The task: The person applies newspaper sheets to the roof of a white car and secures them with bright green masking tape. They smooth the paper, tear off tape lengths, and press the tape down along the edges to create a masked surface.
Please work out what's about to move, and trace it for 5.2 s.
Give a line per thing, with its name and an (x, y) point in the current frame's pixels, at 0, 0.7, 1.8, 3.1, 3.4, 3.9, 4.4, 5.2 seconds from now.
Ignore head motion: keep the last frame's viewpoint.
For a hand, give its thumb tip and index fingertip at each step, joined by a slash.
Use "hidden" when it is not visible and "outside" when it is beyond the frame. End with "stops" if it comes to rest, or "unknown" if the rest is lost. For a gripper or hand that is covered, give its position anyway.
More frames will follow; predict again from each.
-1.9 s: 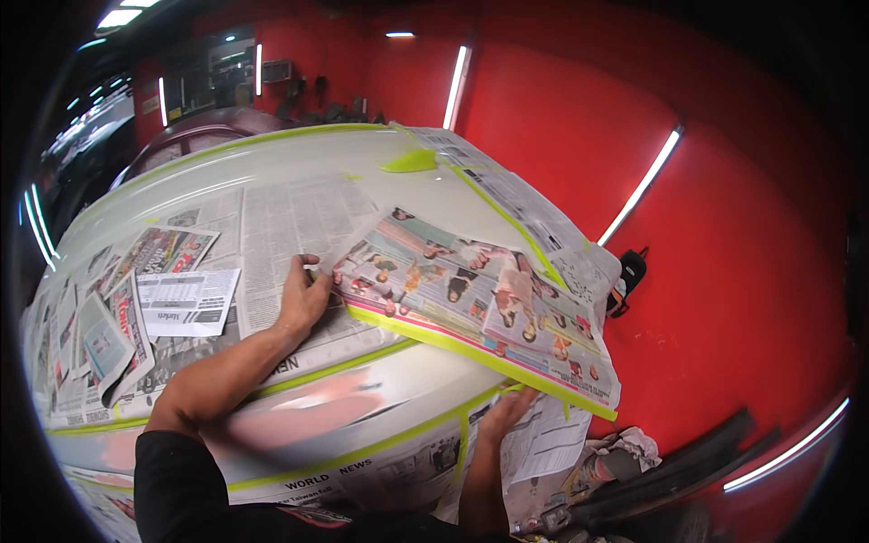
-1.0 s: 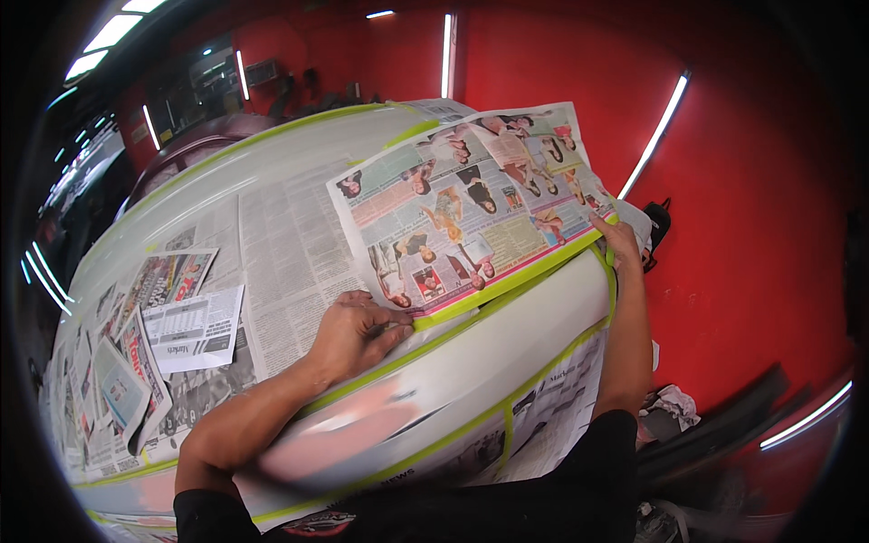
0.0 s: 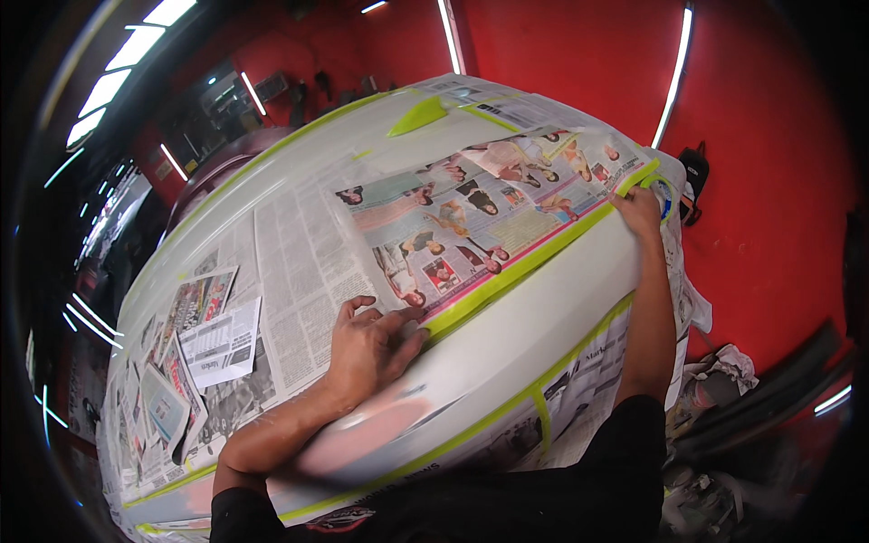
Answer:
colorful newspaper sheet with green taped edge: (482, 217) (498, 212) (495, 207) (502, 196) (491, 194) stops
left hand: (420, 337)/(418, 317) (463, 299)/(451, 293) (485, 296)/(494, 291) (523, 263)/(502, 241) (540, 250)/(529, 188) (524, 261)/(514, 205) (560, 241)/(578, 222) (605, 244)/(595, 211)

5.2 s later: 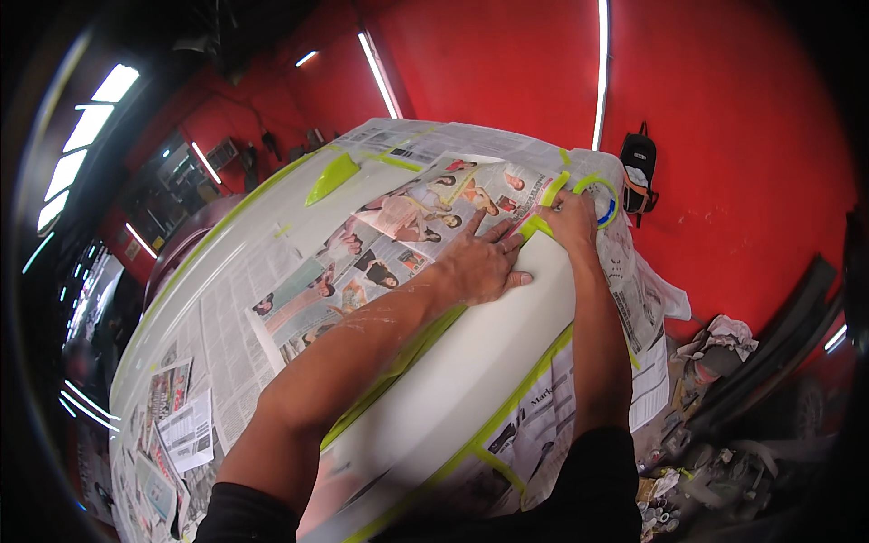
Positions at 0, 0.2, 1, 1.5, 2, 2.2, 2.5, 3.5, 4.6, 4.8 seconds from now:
colorful newspaper sheet with green taped edge: (407, 244) (407, 245) (367, 296) (369, 297) (371, 291) (371, 291) (371, 288) (374, 289) (367, 303) (367, 299)
roll of green masking tape: (597, 202) (608, 197) (487, 279) (475, 281) (475, 283) (473, 283) (475, 284) (473, 280) (450, 293) (439, 288)
left hand: (529, 280)/(516, 242) (535, 284)/(518, 243) (313, 451)/(300, 411) (317, 428)/(336, 409) (323, 414)/(330, 395) (329, 420)/(336, 402) (336, 433)/(347, 419) (342, 434)/(348, 419) (318, 429)/(327, 409) (321, 429)/(328, 410)
right hand: (538, 215)/(553, 198) (554, 198)/(577, 183) (445, 310)/(453, 285) (437, 324)/(445, 283) (429, 322)/(445, 281) (428, 326)/(445, 283) (433, 322)/(446, 285) (426, 337)/(445, 284) (423, 339)/(435, 289) (421, 355)/(432, 293)

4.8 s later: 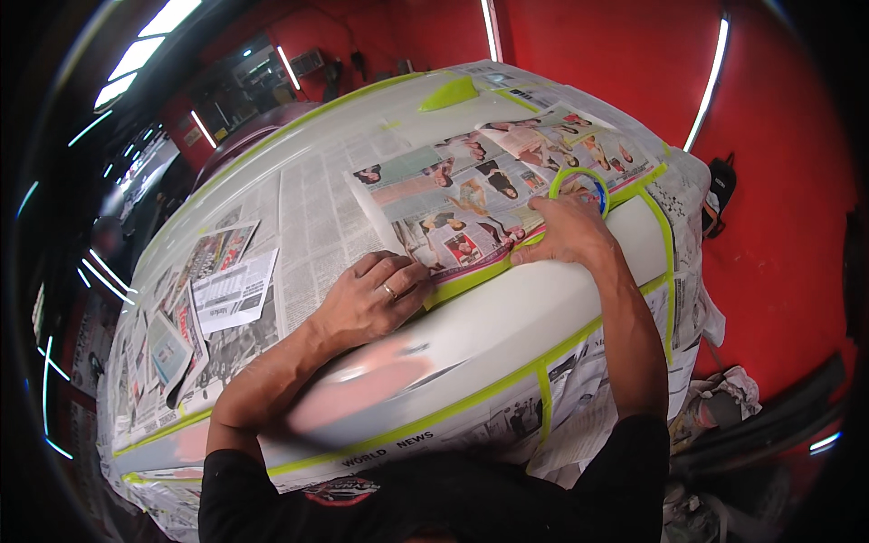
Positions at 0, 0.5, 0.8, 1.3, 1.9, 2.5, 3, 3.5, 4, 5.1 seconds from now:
roll of green masking tape: (578, 194) (575, 203) (573, 204) (571, 203) (634, 206) (629, 197) (621, 190) (356, 186) (357, 190) (417, 178)
left hand: (407, 304)/(425, 285) (409, 300)/(430, 283) (412, 299)/(427, 284) (495, 258)/(511, 204) (412, 315)/(412, 248) (458, 323)/(461, 250) (403, 212)/(393, 195) (343, 175)/(341, 168) (343, 180)/(341, 183) (370, 197)/(351, 192)
right hand: (519, 262)/(539, 213) (516, 266)/(535, 211) (513, 268)/(531, 211) (512, 270)/(529, 211) (564, 241)/(597, 187) (564, 233)/(597, 182) (575, 206)/(587, 162) (362, 202)/(347, 137) (350, 209)/(348, 164) (405, 189)/(413, 176)

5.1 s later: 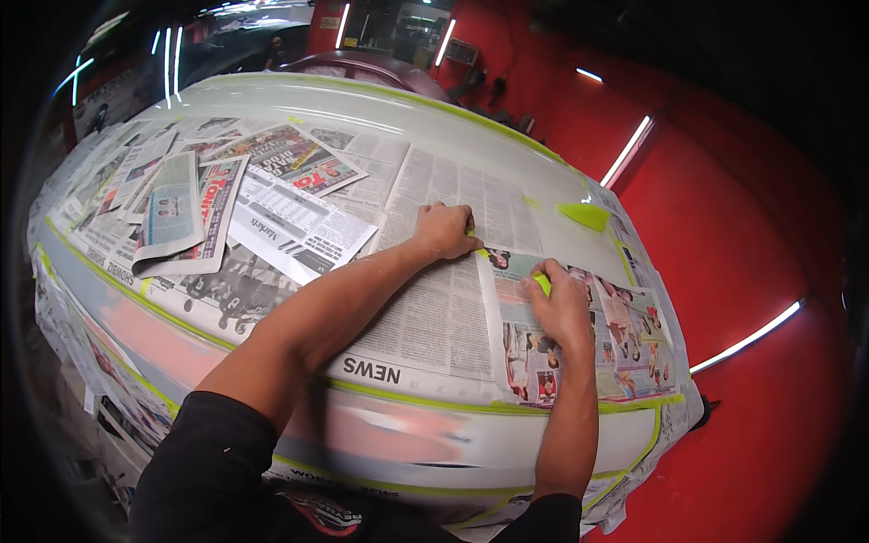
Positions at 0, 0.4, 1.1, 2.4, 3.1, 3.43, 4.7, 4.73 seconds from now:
colorful newspaper sheet with green taped edge: (587, 333) (587, 333) (587, 333) (608, 327) (601, 311) (577, 335) (371, 338) (371, 338)
roll of green masking tape: (543, 284) (546, 272) (579, 258) (697, 314) (679, 335) hidden (355, 265) (357, 265)
business newspaper sheet: (171, 206) (171, 206) (171, 206) (171, 206) (171, 206) (171, 206) (179, 149) (186, 133)
tabloid newspaper with red masthead: (215, 210) (215, 210) (215, 210) (215, 210) (215, 210) (215, 210) (222, 197) (224, 192)
left hand: (478, 249)/(464, 228) (522, 235)/(516, 223) (555, 266)/(547, 260) (523, 377)/(537, 342) (524, 382)/(534, 345) (537, 342)/(552, 316) (185, 126)/(186, 127) (211, 122)/(210, 121)
right hand: (528, 284)/(539, 277) (543, 281)/(572, 229) (582, 254)/(581, 249) (680, 301)/(687, 307) (665, 321)/(677, 320) (675, 262)/(684, 253) (339, 293)/(333, 281) (341, 290)/(335, 278)

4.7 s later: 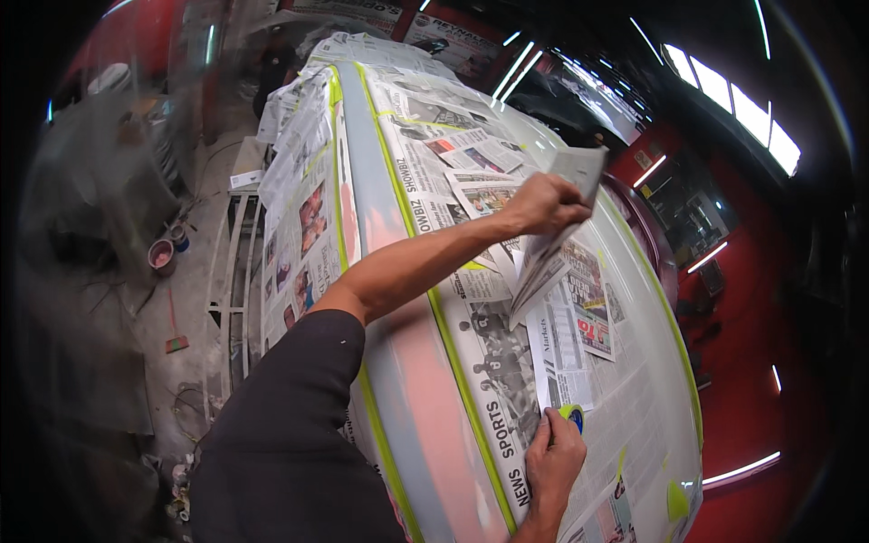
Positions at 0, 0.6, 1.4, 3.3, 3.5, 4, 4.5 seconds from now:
roll of green masking tape: (570, 419) (589, 428) hidden (599, 371) (637, 372) (640, 421) (599, 419)
business newspaper sheet: (563, 210) (551, 288) (564, 290) (626, 137) (646, 234) (642, 325) (607, 371)
tabloid newspaper with red masthead: (543, 276) (573, 339) (588, 324) (528, 292) stops
left hand: (585, 226)/(581, 221) (594, 342)/(579, 324) (610, 360)/(593, 350) (579, 125)/(577, 137) (609, 201)/(602, 211) (614, 234)/(609, 249) (579, 331)/(598, 308)
right hand: (546, 421)/(550, 411) (561, 429)/(569, 418) (622, 445)/(626, 448) (551, 379)/(580, 368) (572, 361)/(626, 351) (646, 397)/(648, 395) (634, 388)/(632, 378)

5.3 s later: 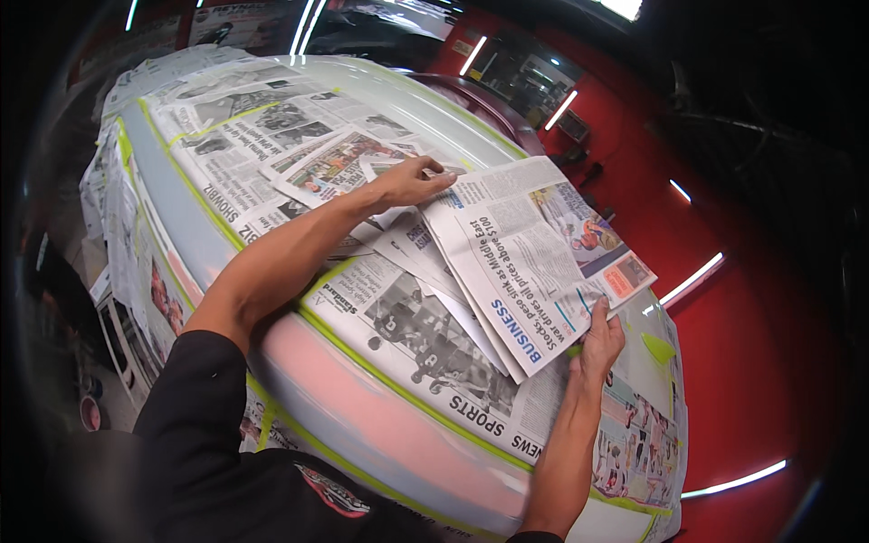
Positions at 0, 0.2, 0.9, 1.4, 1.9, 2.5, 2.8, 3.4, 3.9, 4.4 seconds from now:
roll of green masking tape: hidden hidden hidden (567, 347) hidden hidden hidden (575, 314) (576, 319) (553, 301)
business newspaper sheet: (536, 258) (538, 285) (524, 258) (507, 214) (524, 240) (532, 238) (546, 261) (505, 242) (484, 236) (480, 234)
left hand: (455, 182)/(440, 175) (465, 245)/(469, 205) (455, 193)/(454, 203) (437, 159)/(443, 170) (410, 134)/(419, 143) (430, 163)/(434, 159) (457, 243)/(466, 206) (436, 187)/(425, 165) (434, 175)/(424, 179) (421, 184)/(410, 168)
right hand: (602, 298)/(592, 295) (606, 303)/(595, 301) (587, 286)/(569, 314) (572, 304)/(565, 307) (642, 327)/(632, 317) (625, 328)/(612, 324) (614, 308)/(603, 310) (567, 298)/(559, 305) (542, 301)/(555, 295) (544, 309)/(579, 279)

